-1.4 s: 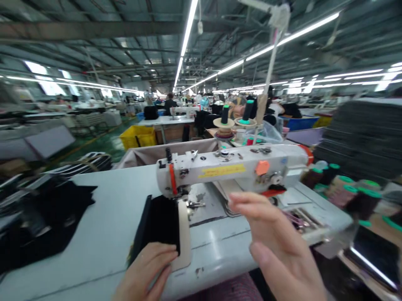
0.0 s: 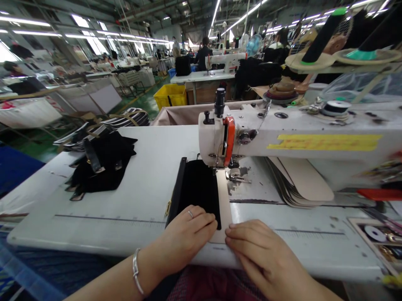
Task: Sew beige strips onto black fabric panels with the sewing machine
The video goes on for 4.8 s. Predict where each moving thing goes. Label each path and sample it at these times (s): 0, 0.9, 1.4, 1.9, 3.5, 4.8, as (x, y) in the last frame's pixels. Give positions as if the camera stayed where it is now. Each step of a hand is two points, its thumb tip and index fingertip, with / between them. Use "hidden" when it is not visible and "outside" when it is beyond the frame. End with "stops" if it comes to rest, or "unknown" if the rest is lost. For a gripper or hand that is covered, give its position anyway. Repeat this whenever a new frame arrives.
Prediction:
black zippered fabric panel: (196, 194) (193, 188) (194, 176) (195, 179) hidden (191, 154)
beige rounded strip: (224, 202) (222, 195) (222, 185) (221, 187) (215, 176) (216, 175)
left hand: (211, 235)/(219, 227) (215, 204)/(221, 191) (212, 192)/(218, 183) (208, 210)/(216, 209) unknown
right hand: (239, 250)/(222, 239) (228, 233)/(217, 223) (227, 216)/(214, 207) (233, 218)/(219, 209) (224, 195)/(214, 181) (224, 192)/(213, 179)

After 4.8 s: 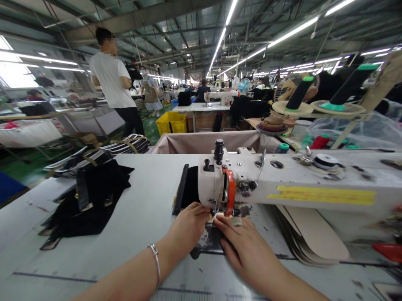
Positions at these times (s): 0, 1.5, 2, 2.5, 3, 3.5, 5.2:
black zippered fabric panel: (190, 190) hidden (184, 165) hidden hidden hidden hidden
beige rounded strip: (217, 217) hidden (197, 164) hidden hidden hidden hidden
beige rounded strip: hidden hidden (247, 270) (223, 273) (217, 266) (218, 268) hidden

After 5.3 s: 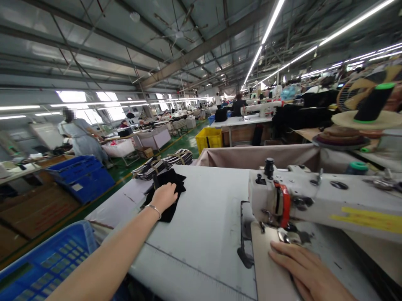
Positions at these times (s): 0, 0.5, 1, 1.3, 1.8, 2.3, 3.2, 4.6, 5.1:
beige rounded strip: (271, 272) (276, 287) (275, 290) (274, 285) (287, 295) (286, 291) outside (284, 281) (282, 279)
black zippered fabric panel: (165, 194) (165, 192) (223, 257) (221, 258) (244, 279) (247, 272) (249, 273) (246, 273) (245, 271)
left hand: (177, 191)/(173, 190) (180, 191)/(180, 189) (232, 281)/(236, 275) (229, 215)/(228, 215) (257, 235)/(258, 234) (258, 230)/(260, 233) outside (265, 251)/(270, 244) (262, 248)/(270, 240)
right hand: (289, 270)/(268, 254) (288, 269)/(269, 255) (280, 263)/(265, 247) (279, 263)/(264, 246) (280, 264)/(266, 239) (279, 264)/(266, 235) outside/(273, 280) outside/(275, 278) outside/(273, 274)

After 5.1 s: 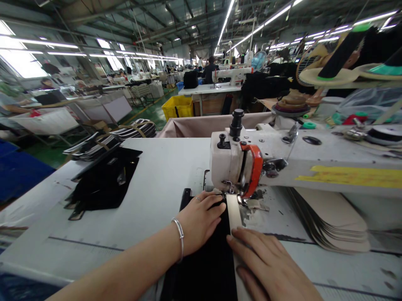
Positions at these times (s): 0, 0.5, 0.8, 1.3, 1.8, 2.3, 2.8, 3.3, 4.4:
beige rounded strip: (237, 242) (240, 248) (241, 253) (239, 248) (236, 230) (234, 214) (234, 212) (232, 205) (229, 201)
black zippered fabric panel: (201, 247) (205, 235) (204, 237) (204, 238) (203, 219) (204, 203) (205, 200) (204, 193) (201, 175)
left hand: (220, 217)/(228, 207) outside/(232, 293) outside/(231, 300) (225, 261)/(238, 239) (223, 235)/(232, 220) (223, 226)/(229, 213) (228, 240)/(231, 239) (222, 231)/(227, 233) (221, 206)/(224, 208)
right hand: (246, 265)/(229, 241) outside/(239, 283) outside/(240, 288) outside/(234, 288) (246, 280)/(230, 258) (246, 248)/(228, 235) (248, 251)/(229, 239) (244, 238)/(227, 230) (239, 226)/(225, 209)

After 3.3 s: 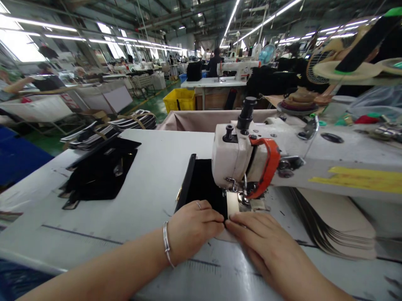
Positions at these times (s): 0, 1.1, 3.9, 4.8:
black zippered fabric panel: (203, 189) (201, 170) hidden hidden
beige rounded strip: hidden hidden (225, 252) (220, 244)
left hand: (220, 230)/(226, 231) (220, 203)/(223, 206) (206, 221)/(221, 220) (205, 207)/(219, 207)
right hand: (244, 238)/(226, 228) (238, 225)/(225, 207) (257, 268)/(231, 246) (243, 219)/(230, 210)

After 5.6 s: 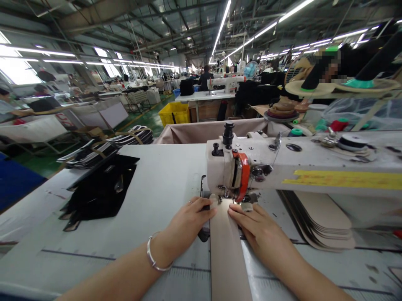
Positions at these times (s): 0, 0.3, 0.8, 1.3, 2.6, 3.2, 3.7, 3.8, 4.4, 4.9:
beige rounded strip: (227, 251) (226, 240) (223, 232) (227, 252) (237, 255) (238, 253) (237, 257) (236, 259) (241, 271) (237, 266)
black zippered fabric panel: (104, 186) (104, 186) (104, 185) (35, 205) (202, 247) (204, 247) (203, 253) (201, 255) (203, 258) (201, 261)
left hand: (208, 216)/(219, 212) (158, 196)/(163, 187) (115, 183)/(110, 180) (5, 151)/(18, 156) (214, 206)/(217, 206) (215, 202)/(221, 201) (215, 200)/(219, 201) (215, 210)/(220, 207) outside (215, 242)/(223, 229)
right hand: (242, 220)/(227, 212) (243, 225)/(228, 214) (241, 228)/(229, 214) (238, 228)/(225, 220) (231, 227)/(221, 207) (232, 225)/(220, 207) (232, 225)/(220, 208) (237, 233)/(221, 216) (241, 277)/(228, 249) (241, 277)/(226, 248)

